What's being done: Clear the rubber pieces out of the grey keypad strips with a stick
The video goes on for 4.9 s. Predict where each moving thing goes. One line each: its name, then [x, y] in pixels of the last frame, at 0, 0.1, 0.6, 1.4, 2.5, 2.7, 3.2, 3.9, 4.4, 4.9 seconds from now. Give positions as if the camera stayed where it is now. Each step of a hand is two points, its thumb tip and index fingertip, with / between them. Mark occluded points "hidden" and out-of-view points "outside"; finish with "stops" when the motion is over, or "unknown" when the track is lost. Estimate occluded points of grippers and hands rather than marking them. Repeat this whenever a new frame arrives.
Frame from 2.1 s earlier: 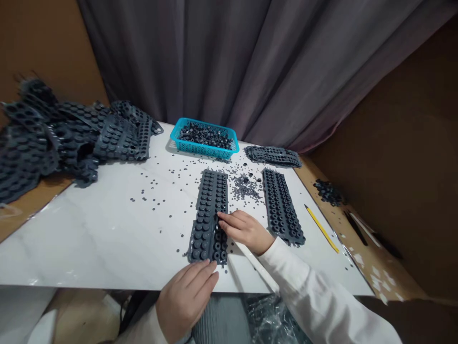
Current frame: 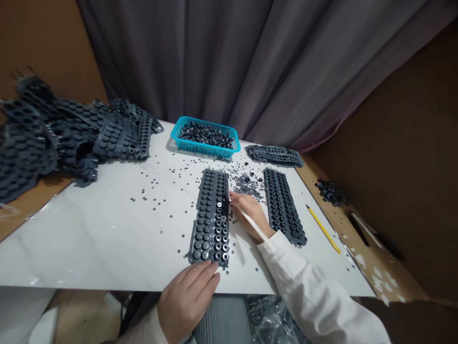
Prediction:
thin white stick: [256, 227] [258, 218] [254, 222] [255, 213] [261, 203] [262, 202] [261, 203] [259, 203] [257, 210] [259, 208]
left hand: [210, 285]/[221, 277] [210, 285]/[221, 277] [209, 284]/[221, 276] [210, 285]/[220, 276] [212, 248]/[223, 234] [217, 205]/[220, 201] [221, 201]/[221, 202] stops
right hand: [233, 205]/[229, 205] [234, 202]/[230, 202] [227, 211]/[225, 212] [226, 205]/[225, 205] [232, 195]/[229, 194] [232, 197]/[231, 198] [231, 202]/[229, 201] stops

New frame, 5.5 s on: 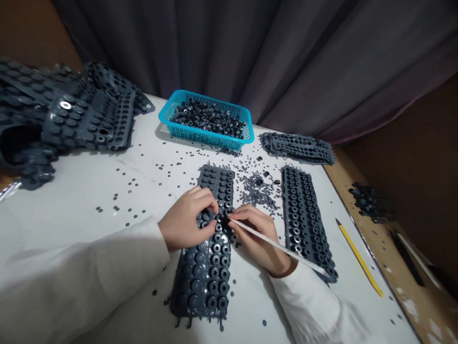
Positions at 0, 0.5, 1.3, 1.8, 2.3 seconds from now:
thin white stick: [276, 246] [264, 257] [278, 226] [266, 236] [273, 227]
left hand: [213, 219]/[216, 217] [243, 341]/[246, 329] outside/[242, 340] outside/[242, 340] outside
right hand: [231, 223]/[228, 221] [228, 225]/[224, 224] [239, 202]/[234, 197] [228, 216]/[223, 214] [239, 201]/[234, 197]

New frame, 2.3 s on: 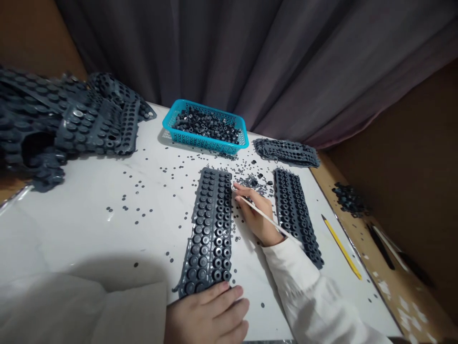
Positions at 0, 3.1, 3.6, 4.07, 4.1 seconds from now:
thin white stick: [268, 220] [249, 223] [255, 207] [247, 213] [246, 213]
right hand: [239, 199]/[234, 196] [227, 195]/[222, 195] [229, 191]/[226, 190] [227, 188]/[222, 188] [228, 187]/[223, 186]

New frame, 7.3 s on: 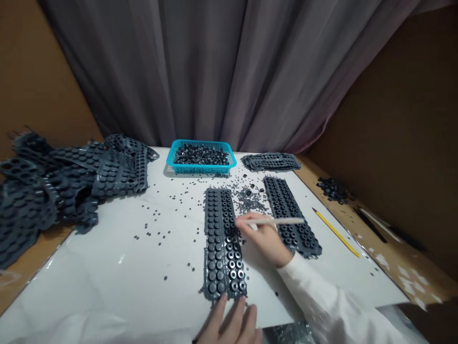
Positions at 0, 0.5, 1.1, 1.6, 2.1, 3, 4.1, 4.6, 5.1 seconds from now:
thin white stick: [272, 221] [283, 343] outside [277, 313] [276, 333] [271, 325] [263, 311] [277, 267] [264, 309]
left hand: [258, 337]/[258, 324] outside/[254, 331] outside/[254, 331] outside/[254, 330] outside/[253, 332] [250, 342]/[251, 327] [251, 339]/[249, 331] [252, 339]/[252, 326] [252, 339]/[251, 325]
right hand: [237, 222]/[234, 224] [234, 313]/[228, 307] [230, 302]/[227, 301] [233, 293]/[228, 288] [230, 290]/[224, 290] [228, 280]/[223, 278] [230, 264]/[222, 260] [236, 263]/[233, 267] [229, 276]/[221, 269]

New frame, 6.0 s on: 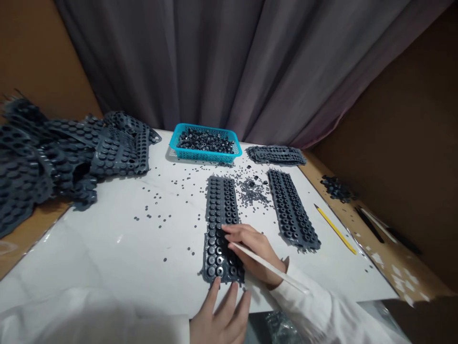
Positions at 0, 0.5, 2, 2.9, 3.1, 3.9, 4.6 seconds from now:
thin white stick: [269, 267] [264, 291] [259, 264] [257, 232] [258, 233] [255, 232] [254, 224]
right hand: [233, 243]/[226, 241] [230, 252]/[222, 249] [228, 231]/[222, 230] [232, 213]/[228, 212] [228, 222]/[224, 221] [225, 222]/[222, 221] [227, 215]/[223, 214]

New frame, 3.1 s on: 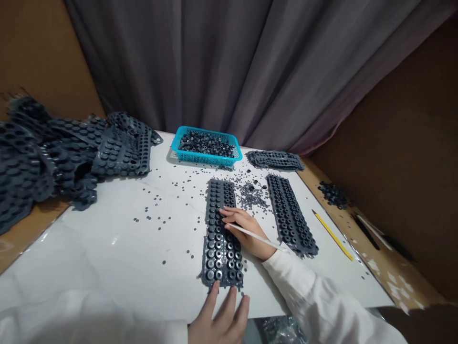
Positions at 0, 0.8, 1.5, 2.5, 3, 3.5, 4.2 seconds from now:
thin white stick: [258, 237] [255, 236] [253, 228] [254, 222] [258, 218] [263, 208] [257, 213]
left hand: [245, 326]/[243, 308] [246, 329]/[244, 308] [246, 327]/[244, 307] [247, 330]/[245, 307] [248, 321]/[247, 308] [215, 210]/[217, 208] [219, 205]/[217, 208]
right hand: [228, 225]/[224, 224] [225, 225]/[221, 224] [227, 219]/[223, 217] [230, 206]/[226, 206] [228, 213]/[226, 212] [235, 200]/[232, 201] [230, 207]/[227, 207]

